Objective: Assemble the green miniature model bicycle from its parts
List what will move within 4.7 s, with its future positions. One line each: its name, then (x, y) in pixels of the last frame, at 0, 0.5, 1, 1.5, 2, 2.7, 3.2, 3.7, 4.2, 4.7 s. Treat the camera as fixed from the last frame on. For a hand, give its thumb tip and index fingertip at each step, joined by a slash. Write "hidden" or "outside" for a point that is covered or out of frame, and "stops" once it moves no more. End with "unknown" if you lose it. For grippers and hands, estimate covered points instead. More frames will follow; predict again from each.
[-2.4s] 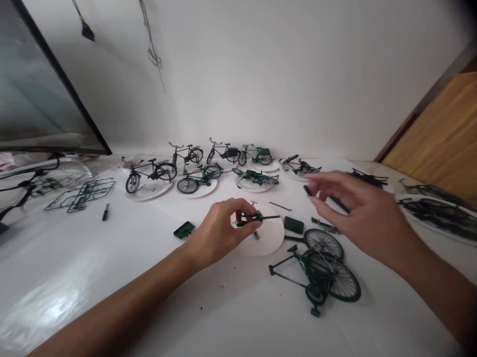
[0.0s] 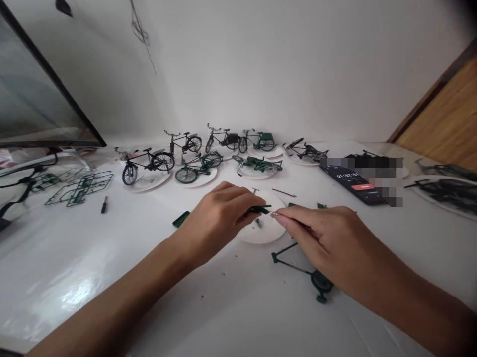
green front fork with mudguard: (259, 209) (258, 213) (259, 216) (266, 203) (258, 210) (270, 211) (272, 220) (265, 214) (266, 217) (268, 221)
small black screwdriver: (292, 219) (297, 219) (303, 220) (310, 209) (298, 217) (317, 223) hidden hidden hidden hidden
left hand: (261, 214)/(267, 208) (255, 214)/(263, 214) (265, 219)/(270, 212) (268, 217)/(277, 194) (265, 209)/(271, 205) (266, 216)/(279, 213) (263, 220)/(280, 216) (266, 213)/(278, 210) (266, 215)/(278, 213) (264, 218)/(277, 217)
right hand: (279, 218)/(284, 235) (274, 214)/(272, 227) (282, 217)/(290, 231) (291, 205)/(295, 216) (292, 218)/(291, 222) (290, 213)/(287, 235) (285, 209)/(280, 234) (286, 222)/(292, 238) (280, 206)/(283, 237) (285, 224)/(296, 245)

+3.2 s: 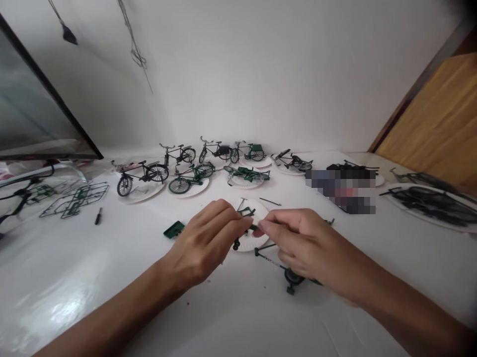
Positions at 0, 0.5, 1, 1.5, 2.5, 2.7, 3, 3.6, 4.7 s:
green front fork with mudguard: (248, 228) (244, 222) (244, 225) (246, 228) (237, 220) (242, 216) (248, 214) (247, 218) (237, 209)
small black screwdriver: hidden hidden hidden hidden (281, 224) (286, 221) (289, 215) (291, 218) (278, 219)
left hand: (242, 228)/(254, 225) (245, 221)/(254, 219) (244, 223)/(254, 222) (243, 226)/(253, 225) (259, 232)/(243, 217) (256, 227)/(247, 208) (249, 221)/(249, 211) (253, 228)/(245, 212) (250, 219)/(249, 213)
right hand: (259, 218)/(257, 240) (264, 229)/(270, 244) (256, 215)/(259, 244) (262, 231)/(272, 250) (258, 222)/(261, 227) (263, 220)/(269, 233) (266, 217)/(271, 226) (265, 219)/(271, 227) (270, 217)/(264, 222)

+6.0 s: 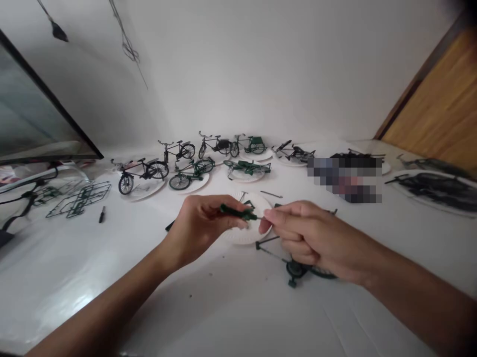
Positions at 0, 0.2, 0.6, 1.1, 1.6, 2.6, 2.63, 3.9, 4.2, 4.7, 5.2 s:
green front fork with mudguard: (240, 213) (242, 218) (220, 192) (221, 187) (226, 188) (245, 207) (246, 207) (246, 213) (254, 215) (239, 250) (241, 235)
small black screwdriver: hidden hidden (306, 176) (254, 197) stops
green bicycle frame with rear wheel: (298, 266) (298, 266) (298, 266) (298, 266) (310, 275) (284, 245) (283, 247) (266, 269) (280, 264) (272, 300) (263, 293)
left hand: (249, 221)/(249, 214) (246, 219)/(252, 213) (236, 197)/(230, 189) (230, 190)/(228, 194) (222, 182)/(224, 200) (247, 212)/(243, 211) (248, 213)/(243, 212) (231, 192)/(233, 199) (237, 204)/(241, 210) (257, 227)/(256, 238) (252, 232)/(245, 234)
right hand: (262, 209)/(264, 231) (260, 208)/(262, 230) (304, 178)/(295, 176) (264, 239)/(260, 229) (274, 240)/(267, 241) (272, 192)/(271, 201) (271, 193)/(270, 201) (265, 206)/(269, 217) (270, 204)/(279, 217) (258, 228)/(278, 247) (257, 227)/(269, 245)

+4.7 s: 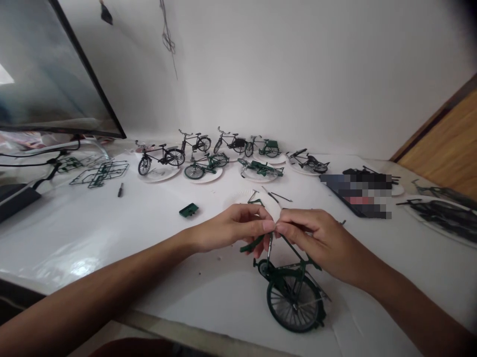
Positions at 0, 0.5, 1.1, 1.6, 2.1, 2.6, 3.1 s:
green front fork with mudguard: (255, 240) (257, 227) (249, 219) (242, 202) (248, 211) (249, 215) (253, 209)
green bicycle frame with rear wheel: (291, 282) (281, 275) (254, 271) (246, 251) (252, 262) (251, 272) (263, 262)
left hand: (276, 222)/(272, 232) (269, 225)/(260, 228) (265, 219)/(262, 227) (255, 210)/(252, 215) (262, 216)/(257, 221) (262, 222)/(259, 224) (266, 219)/(254, 221)
right hand: (275, 223)/(291, 244) (274, 222)/(282, 241) (276, 225)/(266, 235) (256, 225)/(249, 228) (283, 209)/(278, 208) (273, 220)/(277, 228) (276, 212)/(273, 218)

